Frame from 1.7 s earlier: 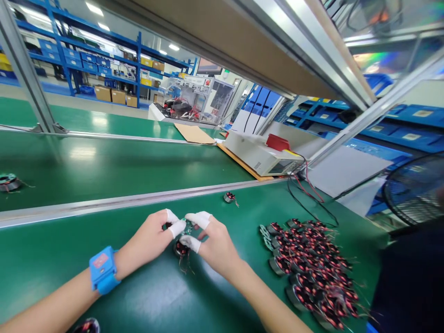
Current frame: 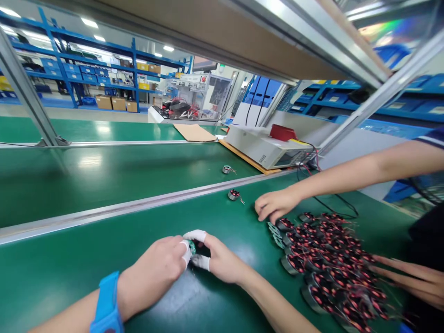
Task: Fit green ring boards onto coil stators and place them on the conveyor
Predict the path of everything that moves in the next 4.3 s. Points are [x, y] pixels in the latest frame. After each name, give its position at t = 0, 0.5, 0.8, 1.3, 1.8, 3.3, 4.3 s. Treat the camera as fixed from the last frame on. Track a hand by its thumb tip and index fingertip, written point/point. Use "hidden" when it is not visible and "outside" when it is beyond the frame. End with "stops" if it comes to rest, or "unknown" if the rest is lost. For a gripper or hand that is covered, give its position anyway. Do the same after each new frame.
copper coil stator: [189, 252] [188, 256] [121, 179] [80, 190] stops
green ring board: [190, 247] [188, 253] [119, 174] [78, 185] stops
copper coil stator: hidden hidden hidden hidden [112, 282] [177, 256] [178, 255]
green ring board: hidden hidden hidden [250, 225] [171, 279] [171, 279] [194, 231]
left hand: [183, 258]/[181, 271] [188, 264]/[192, 257] [132, 186]/[130, 186] [160, 215]/[162, 204] [108, 301]/[140, 284] [175, 266]/[185, 258] [192, 258]/[180, 245]
right hand: [191, 261]/[182, 241] [220, 274]/[204, 271] unknown

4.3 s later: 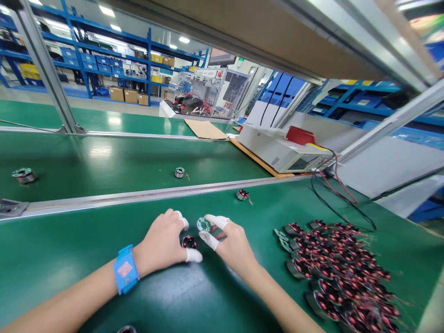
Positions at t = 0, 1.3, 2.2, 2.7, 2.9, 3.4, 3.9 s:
copper coil stator: [190, 243] [193, 246] [194, 253] [63, 174] [44, 180] stops
green ring board: [203, 225] [192, 242] [194, 249] [64, 171] [42, 174] stops
left hand: [199, 249]/[187, 236] [186, 253]/[181, 246] [192, 259]/[196, 246] [88, 170]/[81, 170] unknown
right hand: [202, 235]/[199, 221] [189, 253]/[185, 239] [215, 267]/[204, 256] unknown

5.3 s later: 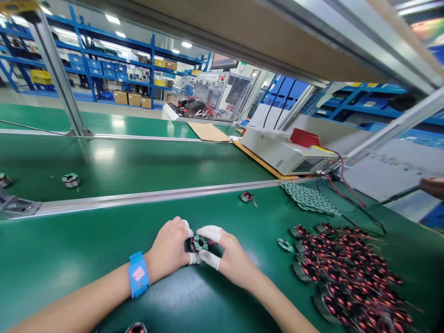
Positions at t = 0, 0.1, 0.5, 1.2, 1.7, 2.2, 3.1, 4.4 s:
copper coil stator: [194, 245] [196, 245] [198, 246] [217, 249] [217, 253] [206, 253] [45, 186] [45, 186]
green ring board: [201, 242] [200, 241] [202, 243] [220, 244] [219, 249] [206, 250] [42, 181] [42, 181]
copper coil stator: [137, 329] [137, 329] [137, 329] [137, 329] [137, 329] [137, 329] outside [190, 247]
left hand: [201, 256]/[190, 247] [202, 253]/[189, 248] [199, 253]/[188, 249] [198, 253]/[194, 264] [199, 247]/[202, 246] [204, 256]/[199, 250] [151, 196]/[155, 188] [184, 254]/[206, 240]
right hand: [201, 252]/[195, 237] [200, 252]/[194, 236] [202, 252]/[195, 233] [205, 255]/[195, 234] [211, 240]/[203, 229] [209, 240]/[206, 246] outside/[136, 323] [217, 246]/[210, 240]

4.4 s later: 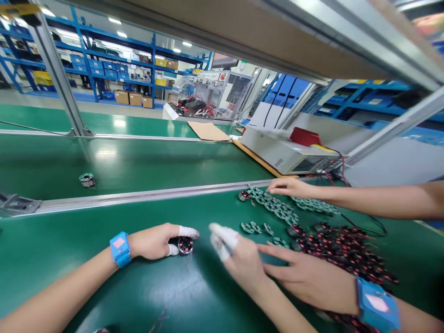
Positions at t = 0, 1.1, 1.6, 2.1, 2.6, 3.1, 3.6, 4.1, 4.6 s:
copper coil stator: [185, 244] [183, 248] [185, 243] [183, 243] [188, 240] [189, 241] [110, 175] [7, 179] [7, 179]
green ring board: hidden [187, 245] [185, 240] [183, 239] [189, 237] [190, 236] [110, 172] [4, 175] [4, 175]
left hand: [179, 251]/[201, 238] [192, 231]/[188, 242] [191, 257]/[181, 243] [192, 253]/[179, 244] [180, 250]/[181, 254] [182, 256]/[182, 261] [125, 172]/[122, 175] [129, 322]/[129, 301] unknown
right hand: [211, 243]/[205, 238] [196, 252]/[193, 231] [190, 249]/[186, 235] [193, 247]/[187, 232] [186, 251]/[183, 232] [200, 247]/[190, 233] [162, 312]/[156, 315] [162, 299]/[156, 305] [178, 265]/[173, 268]

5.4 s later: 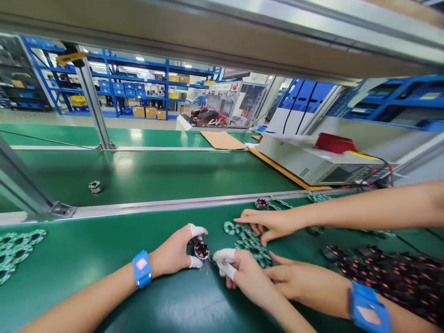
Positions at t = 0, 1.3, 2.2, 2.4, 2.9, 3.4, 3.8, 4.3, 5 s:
copper coil stator: [201, 250] [200, 250] [198, 252] [199, 252] [198, 252] [204, 254] [205, 252] [198, 256] [193, 256]
green ring board: hidden [196, 224] [200, 247] [200, 247] [199, 248] [207, 250] [209, 248] [197, 255] [192, 253]
left hand: [200, 266]/[208, 234] [196, 222]/[196, 231] [207, 260]/[194, 252] [207, 260]/[194, 253] [199, 261]/[193, 253] [193, 260]/[193, 269] [196, 263]/[195, 272] [211, 264]/[207, 255] [212, 268]/[208, 258]
right hand: [219, 263]/[212, 266] [206, 226]/[201, 219] [204, 257]/[197, 242] [204, 258]/[199, 243] [200, 257]/[196, 241] [204, 262]/[197, 241] [213, 258]/[199, 238] [211, 247]/[206, 252] [214, 248]/[207, 250]

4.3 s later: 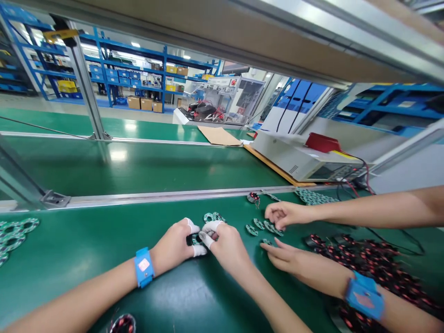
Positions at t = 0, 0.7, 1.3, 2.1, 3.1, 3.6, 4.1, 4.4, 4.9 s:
copper coil stator: [196, 241] [192, 241] [116, 176] [72, 180] [72, 180] [72, 180] [72, 180] [72, 180] hidden
green ring board: [196, 240] [191, 238] [115, 174] [70, 176] [70, 176] [70, 176] [70, 176] [70, 176] hidden
copper coil stator: [123, 325] [123, 325] [119, 332] [189, 244] [191, 241] [191, 241] [191, 241] [189, 241] [193, 242]
green ring board: hidden hidden hidden hidden [201, 216] [209, 226] [194, 239] stops
left hand: [206, 249]/[202, 242] [207, 254]/[203, 245] [134, 177]/[132, 170] [192, 262]/[206, 244] [192, 218]/[192, 221] [198, 259]/[192, 236] [198, 253]/[188, 245] [195, 253]/[187, 245] [183, 247]/[192, 242]
right hand: [206, 235]/[201, 239] [209, 235]/[202, 238] outside/[117, 318] [193, 252]/[186, 246] [206, 220]/[199, 212] [206, 233]/[204, 221] [199, 247]/[191, 231] [198, 246]/[191, 230] [195, 246]/[189, 232]

